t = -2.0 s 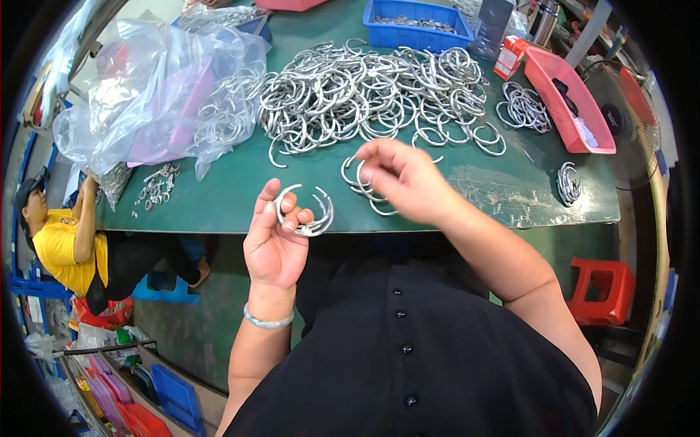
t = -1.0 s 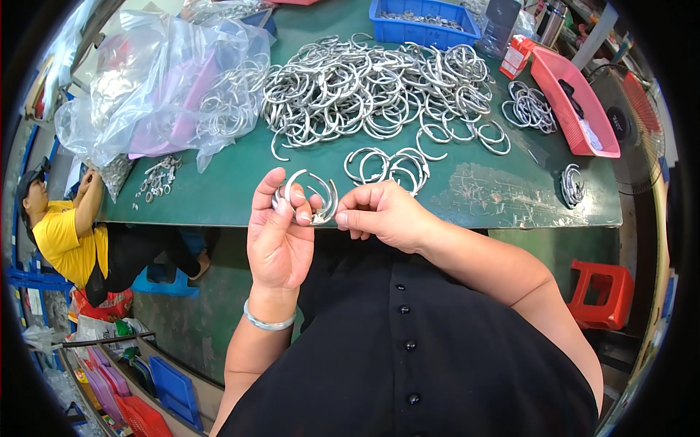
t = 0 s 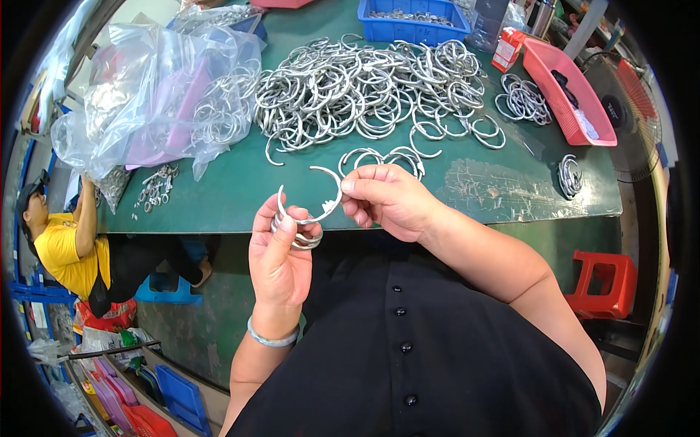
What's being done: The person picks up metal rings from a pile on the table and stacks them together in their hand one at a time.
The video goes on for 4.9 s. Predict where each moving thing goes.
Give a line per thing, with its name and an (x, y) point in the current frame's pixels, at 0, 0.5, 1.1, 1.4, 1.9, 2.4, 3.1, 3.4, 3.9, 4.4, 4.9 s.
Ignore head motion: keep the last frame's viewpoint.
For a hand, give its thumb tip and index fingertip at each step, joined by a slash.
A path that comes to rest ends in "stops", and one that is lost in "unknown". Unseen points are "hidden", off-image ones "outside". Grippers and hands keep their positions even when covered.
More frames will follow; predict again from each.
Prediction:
stack of open metal rings: (300, 222) (300, 226) (306, 229) (306, 235) (303, 228) (308, 236) (308, 232) (307, 225) (305, 226) (302, 218) (300, 216)
left hand: (287, 219)/(280, 195) (305, 237)/(286, 206) (307, 233)/(293, 205) (299, 224)/(298, 202) (290, 217)/(295, 197) (288, 215)/(298, 197) (289, 217)/(305, 192) (283, 211)/(294, 187) (280, 210)/(290, 189) (273, 209)/(279, 183) (270, 207)/(277, 182)
right hand: (347, 185)/(348, 196) (347, 188)/(346, 201) (348, 208)/(350, 214) (350, 222)/(357, 233) (350, 221)/(356, 235) (354, 230)/(355, 226) (354, 249)/(348, 241) (355, 220)/(349, 211) (368, 163)/(361, 158) (385, 154)/(378, 148) (395, 156)/(390, 150)

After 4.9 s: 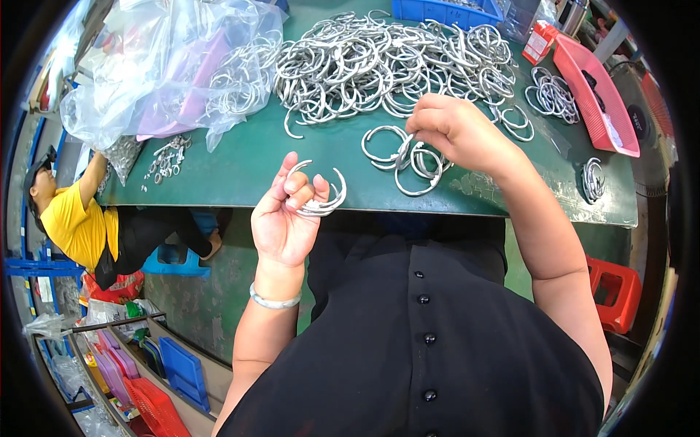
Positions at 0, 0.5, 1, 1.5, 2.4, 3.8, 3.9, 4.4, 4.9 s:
stack of open metal rings: (317, 191) (314, 192) (307, 186) (311, 190) (315, 195) (346, 215) (344, 214) (346, 216) (336, 212)
open silver metal ring: (408, 155) (422, 161) (425, 152) (428, 137) (409, 145) (362, 177) (360, 176) (353, 176) (327, 174)
left hand: (285, 180)/(295, 154) (279, 179)/(287, 154) (272, 182)/(277, 153) (278, 182)/(287, 157) (282, 185)/(287, 160) (327, 180)/(342, 181) (327, 181)/(340, 181) (318, 178)/(330, 179) (296, 177)/(306, 175)
right hand: (422, 135)/(417, 128) (433, 142)/(430, 134) (444, 142)/(440, 134) (437, 127)/(436, 119) (430, 150)/(431, 146) (396, 187)/(393, 176) (396, 188)/(393, 175) (393, 185)/(389, 169) (369, 227)/(367, 220)

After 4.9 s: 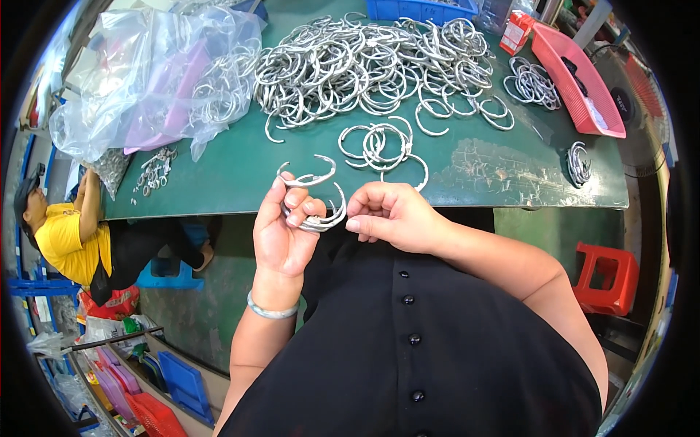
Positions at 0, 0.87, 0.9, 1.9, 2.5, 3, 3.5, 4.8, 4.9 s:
stack of open metal rings: (317, 210) (316, 203) (317, 203) (301, 196) (313, 202) (313, 202) (317, 200) (315, 197) (319, 202)
open silver metal ring: (306, 173) (303, 168) (303, 168) (274, 165) (289, 183) (290, 189) (299, 192) hidden hidden
left hand: (276, 178)/(285, 175) (274, 189)/(287, 186) (276, 190)/(288, 188) (268, 201)/(275, 186) (298, 220)/(298, 204) (308, 229)/(305, 212) (317, 230)/(312, 213) (284, 179)/(303, 174) (289, 180)/(308, 175)
right hand: (351, 223)/(349, 216) (343, 223)/(346, 215) (344, 225)/(347, 216) (340, 163)/(338, 162) (346, 153)/(338, 152) (350, 166)/(331, 153) (350, 167)/(333, 153) (403, 166)/(401, 162) (401, 154)/(401, 150)

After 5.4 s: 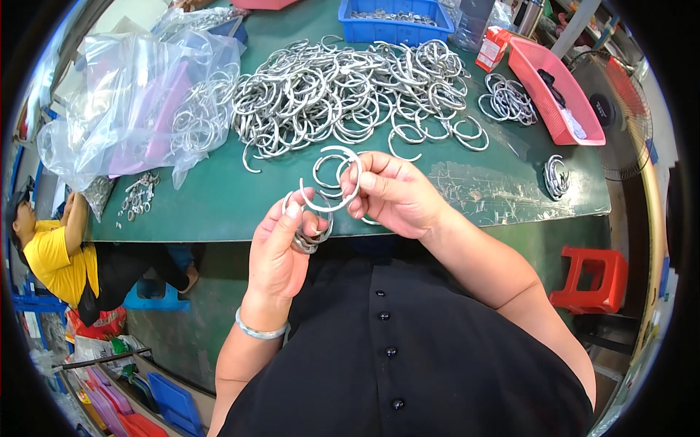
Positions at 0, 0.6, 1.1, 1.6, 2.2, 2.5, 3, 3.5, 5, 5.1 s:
stack of open metal rings: (308, 227) (298, 231) (303, 232) (304, 237) (301, 237) (301, 237) (293, 239) (295, 246) (299, 239) (300, 239)
open silver metal ring: (330, 180) (308, 211) (298, 198) (302, 202) (300, 203) (301, 202) (303, 209) (304, 221) (300, 226) (301, 226)
left hand: (296, 203)/(310, 195) (298, 214)/(301, 204) (269, 210)/(284, 221) (272, 212)/(286, 222) (269, 212)/(285, 221) (266, 208)/(284, 221) (265, 197)/(278, 218) (266, 199)/(280, 221) (272, 198)/(288, 221) (271, 197)/(287, 220)
right hand: (367, 173)/(357, 174) (326, 225)/(324, 218) (340, 186)/(330, 183) (333, 194)/(330, 199) (332, 194)/(330, 201) (333, 194)/(331, 202) (334, 200)/(326, 191) (333, 220)/(327, 211) (326, 243)/(329, 234) (327, 242)/(329, 234)

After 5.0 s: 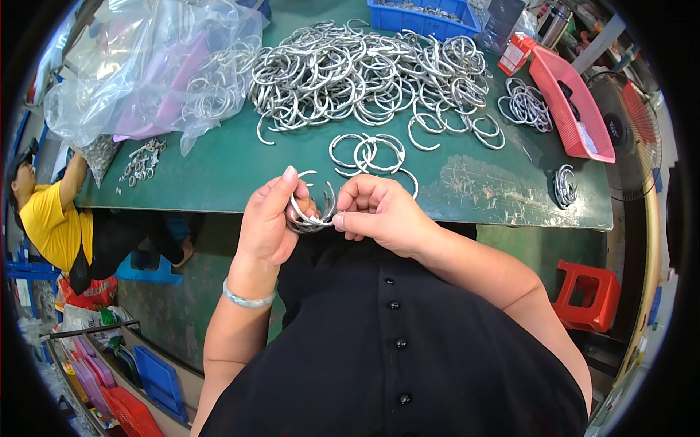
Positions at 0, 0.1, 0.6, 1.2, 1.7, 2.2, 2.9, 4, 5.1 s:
open silver metal ring: hidden hidden hidden hidden hidden hidden (382, 146) (380, 138) (422, 172)
left hand: (287, 168)/(300, 193) (285, 167)/(299, 192) (286, 165)/(298, 188) (280, 163)/(295, 186) (278, 166)/(293, 191) (270, 181)/(289, 197) (289, 204)/(301, 200) (307, 187)/(312, 177) (303, 191)/(305, 180)
right hand: (337, 220)/(341, 210) (338, 218)/(342, 210) (337, 214)/(340, 209) (338, 208)/(335, 204) (339, 209)/(335, 202) (352, 204)/(343, 197) (379, 143)/(372, 135) (388, 141)/(397, 136) (434, 179)/(421, 161)

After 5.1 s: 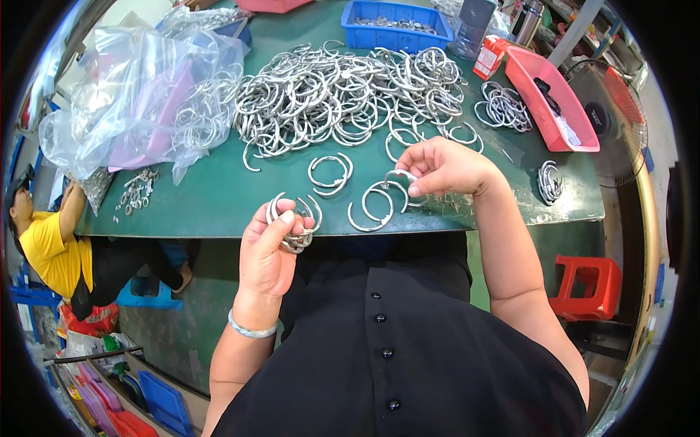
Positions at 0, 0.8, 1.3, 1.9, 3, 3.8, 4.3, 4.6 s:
stack of open metal rings: (294, 224) (295, 224) (294, 225) (280, 224) (293, 227) (290, 229) (280, 226) (282, 225)
open silver metal ring: (402, 188) (319, 198) (310, 199) (289, 203) (303, 205) (300, 208) hidden hidden
open silver metal ring: (385, 201) hidden hidden (389, 203) (317, 209) (319, 213) (291, 209) (292, 210)
left hand: (289, 217)/(290, 205) (290, 217)/(293, 205) (284, 214)/(291, 207) (266, 218)/(270, 207) (283, 213)/(287, 204) (285, 221)/(286, 211) (270, 219)/(272, 205) (264, 213)/(270, 203)
right hand: (414, 194)/(401, 178) (349, 192)/(335, 178) (335, 205)/(327, 192) (410, 192)/(404, 184) (348, 214)/(346, 204) (348, 222)/(339, 178) (396, 199)/(391, 190) (406, 212)/(395, 203)

